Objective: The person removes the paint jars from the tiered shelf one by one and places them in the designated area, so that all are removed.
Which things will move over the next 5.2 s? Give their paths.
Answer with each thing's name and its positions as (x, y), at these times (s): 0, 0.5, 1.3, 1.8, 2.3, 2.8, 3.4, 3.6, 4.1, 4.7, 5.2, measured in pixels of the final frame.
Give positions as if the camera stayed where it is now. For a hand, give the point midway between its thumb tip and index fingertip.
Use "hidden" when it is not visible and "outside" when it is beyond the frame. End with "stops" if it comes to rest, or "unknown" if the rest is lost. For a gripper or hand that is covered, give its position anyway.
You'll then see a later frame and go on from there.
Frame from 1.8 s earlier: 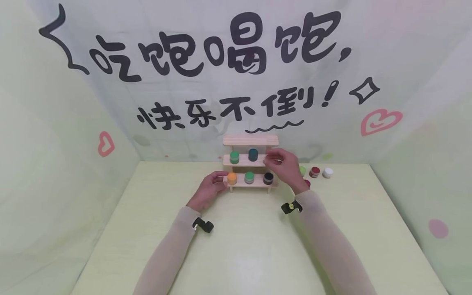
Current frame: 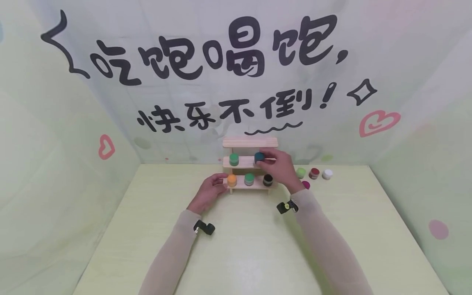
dark teal paint jar: (259, 158) (270, 162) (293, 166) (307, 172) (316, 178) (320, 184) stops
right hand: (259, 157) (271, 161) (294, 166) (309, 171) (318, 176) (322, 183) (322, 185) (323, 182) (323, 178) (314, 169) (300, 164)

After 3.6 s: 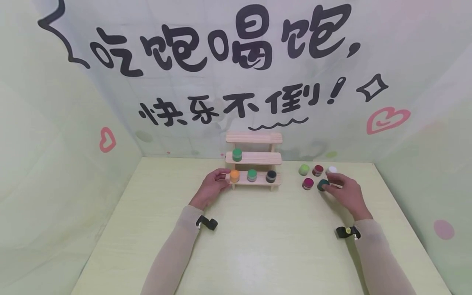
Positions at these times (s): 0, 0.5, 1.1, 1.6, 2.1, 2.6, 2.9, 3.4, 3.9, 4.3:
right hand: (327, 180) (328, 176) (319, 167) (305, 161) (285, 156) (262, 157) (254, 154) (243, 152) (236, 154) (236, 154)

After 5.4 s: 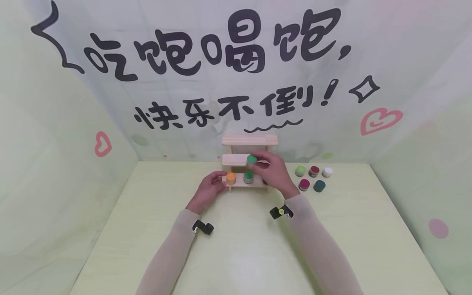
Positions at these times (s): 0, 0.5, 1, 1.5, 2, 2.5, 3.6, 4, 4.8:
green paint jar: (251, 161) (265, 163) (284, 164) (301, 169) (317, 175) (327, 177) (335, 187) stops
right hand: (251, 160) (266, 161) (285, 163) (302, 167) (319, 174) (330, 176) (337, 185) (340, 182) (331, 168)

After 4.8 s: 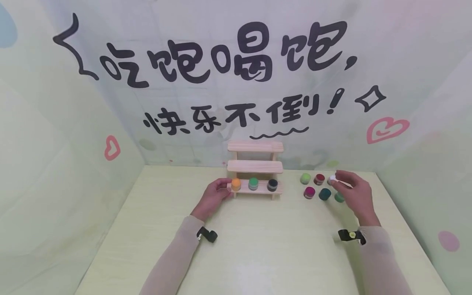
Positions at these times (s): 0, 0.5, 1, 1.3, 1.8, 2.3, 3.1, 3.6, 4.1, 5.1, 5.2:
black paint jar: (272, 185) (272, 185) (272, 185) (272, 185) (272, 185) (272, 185) (274, 186) (280, 189) (290, 193) (308, 203) (310, 204)
right hand: (337, 177) (318, 174) (302, 178) (291, 179) (280, 179) (272, 183) (274, 185) (280, 188) (290, 193) (309, 203) (311, 204)

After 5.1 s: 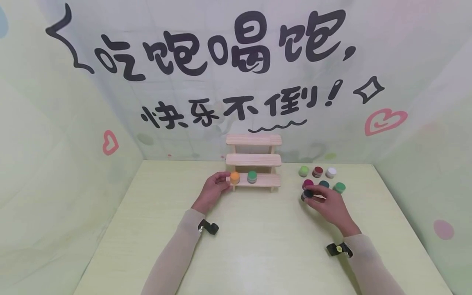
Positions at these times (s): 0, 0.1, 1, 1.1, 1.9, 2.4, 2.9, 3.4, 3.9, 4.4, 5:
right hand: (308, 195) (309, 196) (313, 199) (314, 197) (309, 185) (295, 180) (277, 176) (261, 174) (253, 175) stops

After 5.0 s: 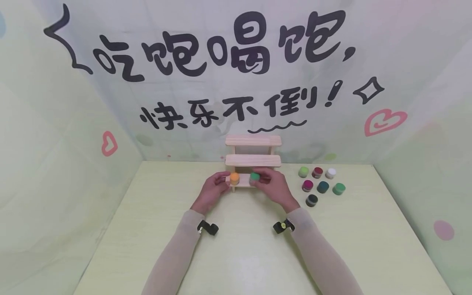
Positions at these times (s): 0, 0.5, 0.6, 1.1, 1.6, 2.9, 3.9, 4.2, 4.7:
green paint jar: (254, 178) (263, 179) (265, 180) (275, 180) (290, 180) (326, 188) (329, 202) stops
right hand: (253, 177) (262, 179) (264, 179) (275, 179) (290, 179) (328, 188) (331, 201) (332, 199) (329, 185)

